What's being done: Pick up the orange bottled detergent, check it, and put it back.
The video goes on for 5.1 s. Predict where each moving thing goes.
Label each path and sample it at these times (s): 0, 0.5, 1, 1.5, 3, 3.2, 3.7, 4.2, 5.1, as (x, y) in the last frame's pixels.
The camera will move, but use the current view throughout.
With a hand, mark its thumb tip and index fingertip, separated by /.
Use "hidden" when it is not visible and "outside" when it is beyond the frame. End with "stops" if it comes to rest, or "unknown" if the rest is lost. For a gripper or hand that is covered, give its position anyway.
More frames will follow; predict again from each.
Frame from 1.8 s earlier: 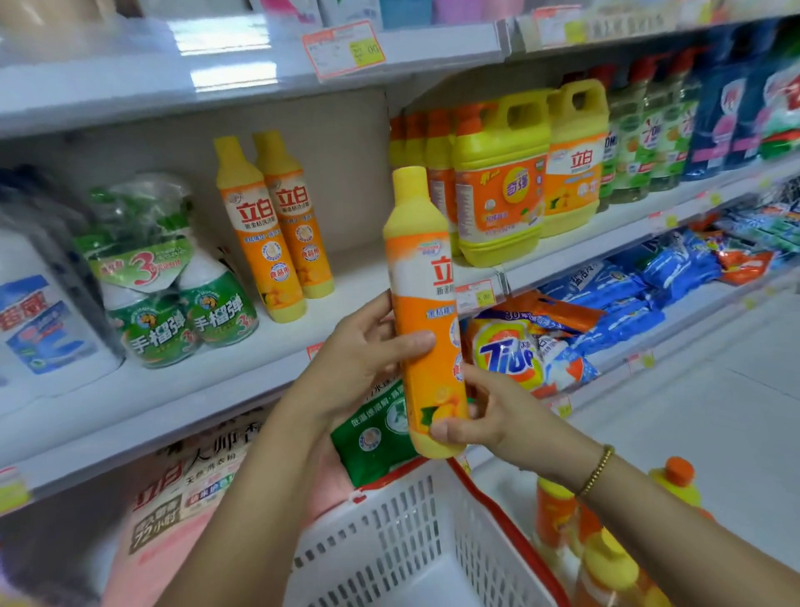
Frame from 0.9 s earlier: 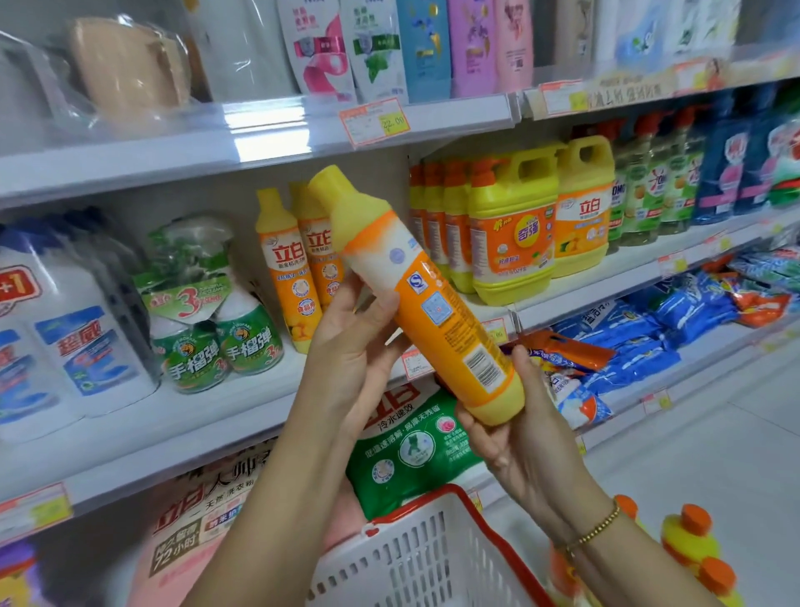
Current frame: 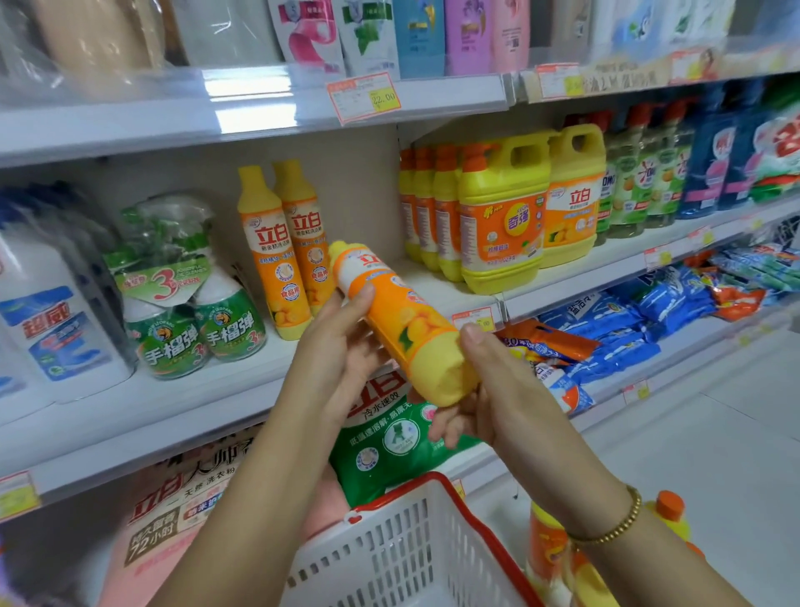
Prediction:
orange detergent bottle with yellow cap: (398, 319) (454, 349) (740, 398) outside hidden hidden hidden hidden hidden
orange detergent bottle with yellow cap: (306, 234) (306, 234) (306, 234) (306, 234) (306, 234) (312, 239) (354, 224) (430, 331) (398, 298)
left hand: (377, 289)/(373, 274) (475, 352)/(432, 301) (662, 449)/(638, 382) outside (299, 362)/(281, 370) (298, 360)/(279, 372) (298, 355)/(283, 370) (438, 390)/(431, 334) (392, 298)/(400, 278)
right hand: (463, 323)/(432, 347) (512, 341)/(500, 325) (679, 440)/(694, 354) outside (342, 305)/(355, 281) (301, 300)/(322, 281) (330, 284)/(342, 274) (413, 435)/(413, 386) (443, 408)/(431, 361)

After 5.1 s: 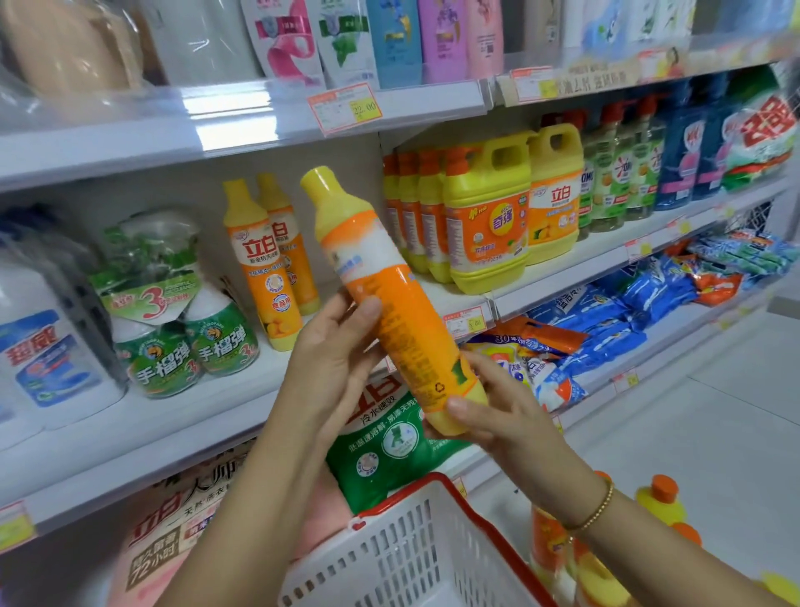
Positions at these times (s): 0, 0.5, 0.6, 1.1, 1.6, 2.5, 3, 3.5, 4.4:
orange detergent bottle with yellow cap: (390, 303) (364, 307) (371, 298) (388, 302) (401, 347) (748, 408) outside outside hidden
left hand: (384, 303)/(390, 283) (354, 289)/(350, 272) (351, 291)/(347, 262) (414, 298)/(343, 246) (378, 309)/(396, 321) (703, 498)/(688, 456) outside/(754, 606) outside/(738, 597) (297, 332)/(290, 328)
right hand: (440, 408)/(426, 363) (418, 394)/(436, 325) (444, 377)/(432, 339) (439, 402)/(419, 373) (441, 327)/(410, 416) (718, 380)/(747, 351) outside outside (405, 328)/(403, 310)

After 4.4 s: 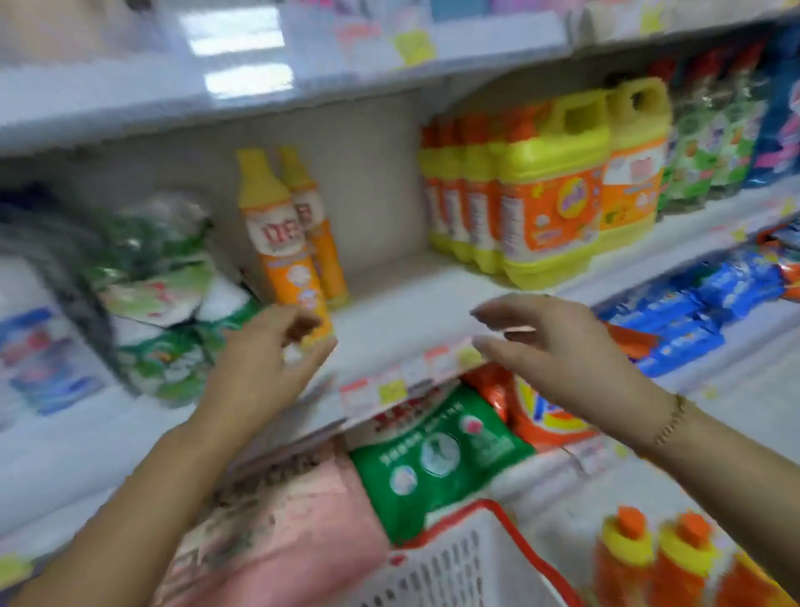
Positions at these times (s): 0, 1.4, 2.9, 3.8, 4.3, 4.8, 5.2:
orange detergent bottle with yellow cap: (316, 228) (433, 322) (138, 337) hidden hidden (384, 210) (340, 210)
left hand: (335, 343)/(324, 334) (362, 324)/(339, 292) (303, 297)/(266, 247) (338, 294)/(356, 294) (436, 333)/(406, 281) (378, 339)/(370, 327) (325, 383)/(312, 388)
right hand: (471, 340)/(466, 316) (467, 377)/(472, 393) (383, 415)/(397, 347) (406, 435)/(417, 512) (433, 448)/(426, 418) (409, 344)/(428, 303) (378, 300)/(390, 265)

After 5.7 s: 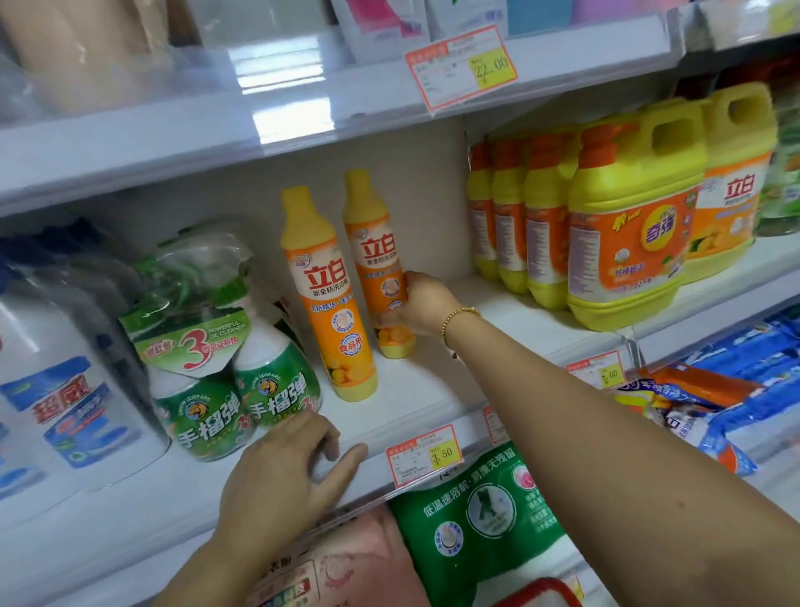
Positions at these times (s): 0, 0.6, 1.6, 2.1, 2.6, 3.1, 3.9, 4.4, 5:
orange detergent bottle with yellow cap: (379, 265) (356, 246) (356, 246) (356, 246) (356, 246) (356, 246) (356, 246) (356, 246) (365, 265)
orange detergent bottle with yellow cap: (328, 295) (328, 295) (370, 345) (434, 401) (481, 400) (448, 375) (431, 382) (330, 299) (324, 280)
left hand: (360, 447)/(330, 461) (358, 437)/(345, 403) (439, 378)/(398, 321) (397, 381)/(383, 315) (516, 442)/(463, 331) (452, 401)/(446, 338) (485, 423)/(459, 402) (362, 321)/(325, 305) (338, 306)/(320, 298)
right hand: (368, 318)/(387, 290) (422, 350)/(433, 333) (506, 518)/(533, 391) (599, 506)/(513, 458) (747, 599)/(560, 520) (581, 603)/(527, 513) (463, 586)/(468, 497) (415, 355)/(432, 326) (373, 345)/(389, 321)

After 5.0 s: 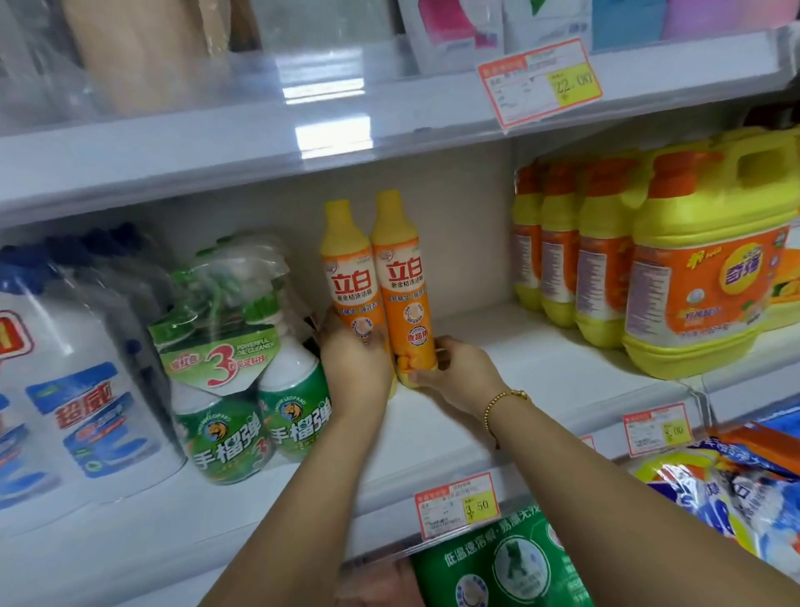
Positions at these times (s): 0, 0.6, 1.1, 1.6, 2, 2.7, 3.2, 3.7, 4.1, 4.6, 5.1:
orange detergent bottle with yellow cap: (405, 288) (393, 230) (393, 230) (393, 230) (393, 230) (393, 230) (393, 230) (393, 230) (393, 230) (393, 230) hidden
orange detergent bottle with yellow cap: (356, 298) (334, 228) (334, 228) (334, 228) (334, 228) (334, 228) (334, 228) (334, 228) (334, 228) hidden hidden
orange detergent bottle with yellow cap: hidden hidden outside outside outside (786, 565) (364, 349) (382, 338) (386, 328) (366, 320) (349, 315)
orange detergent bottle with yellow cap: hidden hidden outside outside outside hidden (498, 331) (450, 319) (445, 319) (420, 307) (418, 324)
left hand: (370, 328)/(352, 318) (409, 370)/(376, 346) outside outside outside unknown
right hand: (404, 371)/(421, 346) (446, 378)/(465, 365) outside outside outside unknown

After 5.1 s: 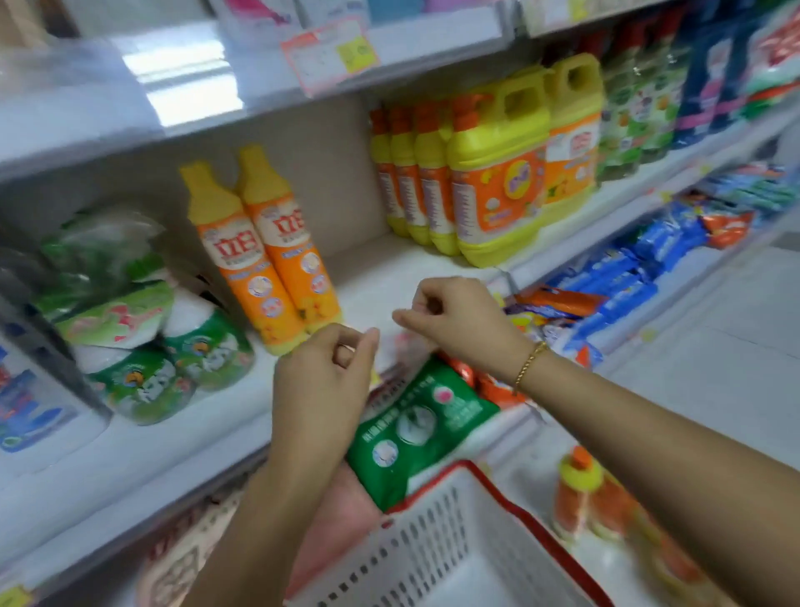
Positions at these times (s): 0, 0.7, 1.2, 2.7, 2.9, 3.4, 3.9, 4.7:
orange detergent bottle with yellow cap: outside outside outside outside outside (633, 166) (370, 207) (303, 193)
orange detergent bottle with yellow cap: hidden outside outside (754, 577) (741, 486) (392, 217) (288, 249) (293, 259)
left hand: (373, 327)/(370, 352) outside/(762, 570) outside/(782, 583) outside/(765, 515) outside (432, 249)/(424, 154) (294, 257)/(293, 183) (289, 254)/(282, 193)
right hand: (398, 314)/(420, 323) outside outside outside outside (553, 265)/(586, 217) (370, 256)/(376, 223) (330, 247)/(338, 213)

